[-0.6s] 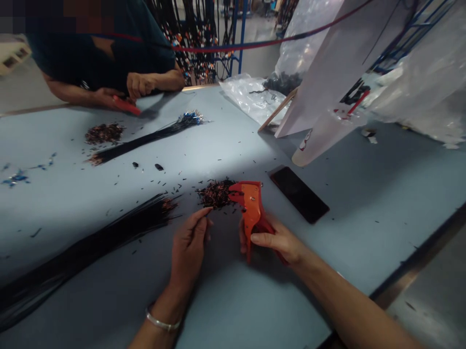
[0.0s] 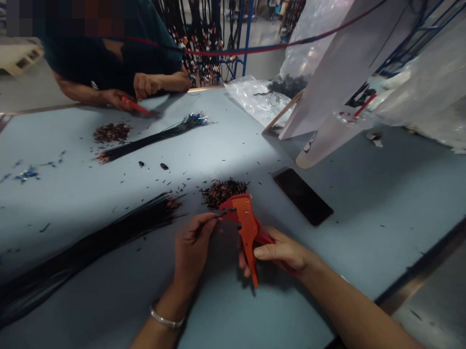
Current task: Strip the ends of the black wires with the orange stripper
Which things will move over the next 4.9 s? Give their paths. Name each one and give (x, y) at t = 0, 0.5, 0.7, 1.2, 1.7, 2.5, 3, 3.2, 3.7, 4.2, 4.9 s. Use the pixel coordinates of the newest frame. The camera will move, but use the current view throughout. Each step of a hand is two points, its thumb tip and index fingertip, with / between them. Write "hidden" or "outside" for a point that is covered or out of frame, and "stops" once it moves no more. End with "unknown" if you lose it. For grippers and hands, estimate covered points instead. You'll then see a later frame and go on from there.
orange wire stripper: (247, 228) (247, 230) (247, 230) (246, 231) (247, 231) (250, 232) (249, 233) (249, 230) (248, 228) (253, 217) (253, 221)
right hand: (255, 254)/(242, 251) (252, 259)/(241, 253) (251, 254)/(244, 254) (252, 257)/(243, 258) (246, 257)/(245, 258) (253, 256)/(254, 261) (248, 257)/(255, 266) (245, 253)/(256, 264) (245, 249)/(256, 263) (254, 236)/(249, 239) (247, 250)/(247, 246)

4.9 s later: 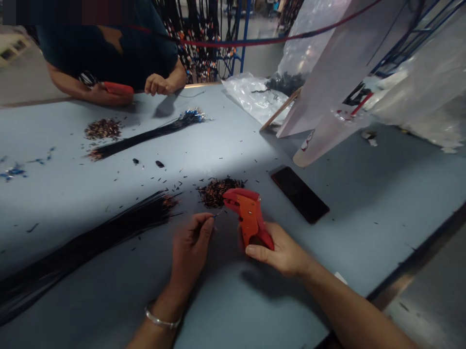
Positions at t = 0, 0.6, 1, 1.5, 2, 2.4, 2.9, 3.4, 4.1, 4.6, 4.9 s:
orange wire stripper: (250, 219) (224, 235) (223, 230) (223, 225) (223, 222) (221, 220) (242, 210) (260, 203) (260, 197) (259, 198) (263, 204)
thin black wire: (199, 229) hidden hidden hidden hidden hidden (193, 224) (195, 224) (201, 225) (199, 220) (194, 241)
left hand: (212, 219)/(215, 222) (223, 227)/(225, 227) (220, 228)/(223, 232) (221, 228)/(219, 241) (216, 224)/(219, 220) (206, 220)/(209, 215) (204, 214)/(207, 222) (206, 215)/(209, 215) (212, 215)/(215, 215) (212, 212)/(214, 208) (204, 234)/(208, 227)
right hand: (244, 249)/(245, 245) (243, 240)/(233, 219) (241, 235)/(233, 221) (240, 231)/(235, 224) (238, 227)/(235, 221) (236, 229)/(229, 208) (252, 235)/(227, 225) (261, 231)/(242, 213) (256, 216)/(244, 201) (254, 213)/(243, 201) (257, 218)/(248, 205)

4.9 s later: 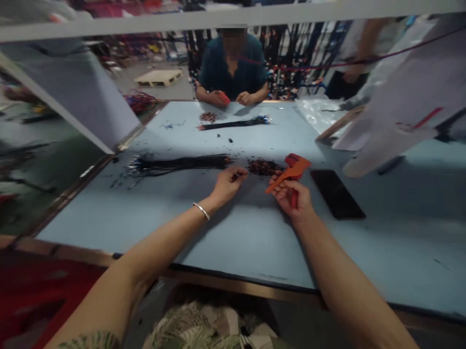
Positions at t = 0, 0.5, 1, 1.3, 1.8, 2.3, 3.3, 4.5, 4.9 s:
orange wire stripper: (291, 174) (286, 176) (283, 174) stops
thin black wire: hidden hidden hidden hidden hidden hidden hidden (179, 190) (201, 236)
left hand: (243, 176)/(246, 175) (106, 194)/(110, 191) (158, 170)/(163, 168) (156, 166)/(160, 164) (144, 175)/(148, 174) (146, 179)/(148, 175) (139, 169)/(142, 168) (86, 154)/(91, 150) (146, 217)/(146, 219)

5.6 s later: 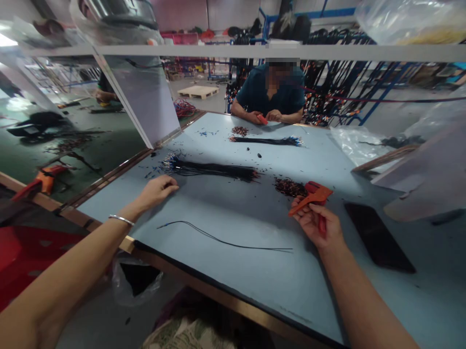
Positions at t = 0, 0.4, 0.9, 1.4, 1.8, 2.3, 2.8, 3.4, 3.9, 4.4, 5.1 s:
thin black wire: (222, 241) (222, 241) (217, 221) (224, 182) (236, 185) (223, 201) (228, 183) (241, 185) (240, 188) (240, 191) (235, 190)
left hand: (178, 185)/(176, 186) (200, 188)/(202, 185) (242, 228)/(237, 233) (250, 185)/(251, 179) (254, 187)/(253, 190) (248, 216)/(241, 215) (246, 189)/(245, 187) (269, 191)/(264, 191) (262, 193)/(259, 195) (283, 200)/(289, 200) (283, 200)/(282, 204)

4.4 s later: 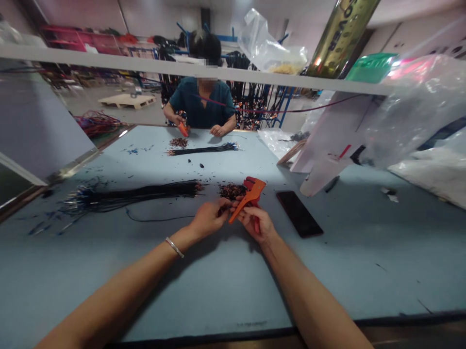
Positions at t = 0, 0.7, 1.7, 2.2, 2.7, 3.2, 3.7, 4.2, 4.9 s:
orange wire stripper: (250, 197) (251, 197) (238, 210) (233, 211) (241, 205) (240, 207) (239, 205) (223, 214) (239, 205)
thin black wire: (180, 217) (174, 219) (160, 222) (164, 220) (165, 220) (165, 217) (165, 219) stops
left hand: (228, 212)/(234, 209) (227, 212)/(228, 215) (215, 200)/(217, 202) (217, 203)/(219, 206) (221, 207)/(225, 208) (220, 207)/(223, 209) (218, 203)/(220, 204) (221, 205)/(217, 202) (223, 204)/(222, 208)
right hand: (244, 209)/(241, 200) (246, 207)/(243, 199) (236, 225)/(232, 219) (231, 231)/(229, 226) (236, 222)/(234, 214) (235, 224)/(232, 215) (236, 225)/(234, 221) (237, 226)/(231, 208) (234, 221)/(233, 216)

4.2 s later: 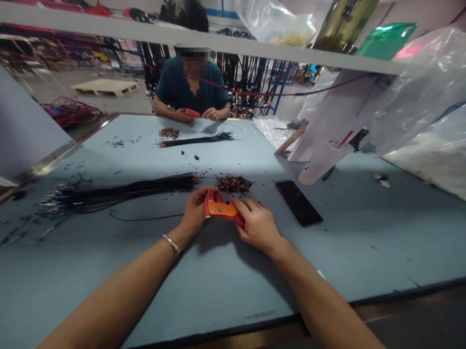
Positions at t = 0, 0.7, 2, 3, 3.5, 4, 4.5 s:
orange wire stripper: (223, 208) (239, 199) (225, 202) (228, 202) (228, 201) (228, 200) (231, 197)
left hand: (221, 199)/(216, 196) (222, 197)/(221, 202) (226, 202)/(223, 198) (229, 206)/(224, 201) (230, 204)/(223, 206) (228, 204)/(223, 205) (229, 198)/(225, 204)
right hand: (238, 219)/(231, 201) (236, 215)/(233, 210) (237, 219)/(233, 200) (239, 217)/(235, 203) (238, 215)/(237, 206) (237, 212)/(238, 207) (240, 209)/(240, 202)

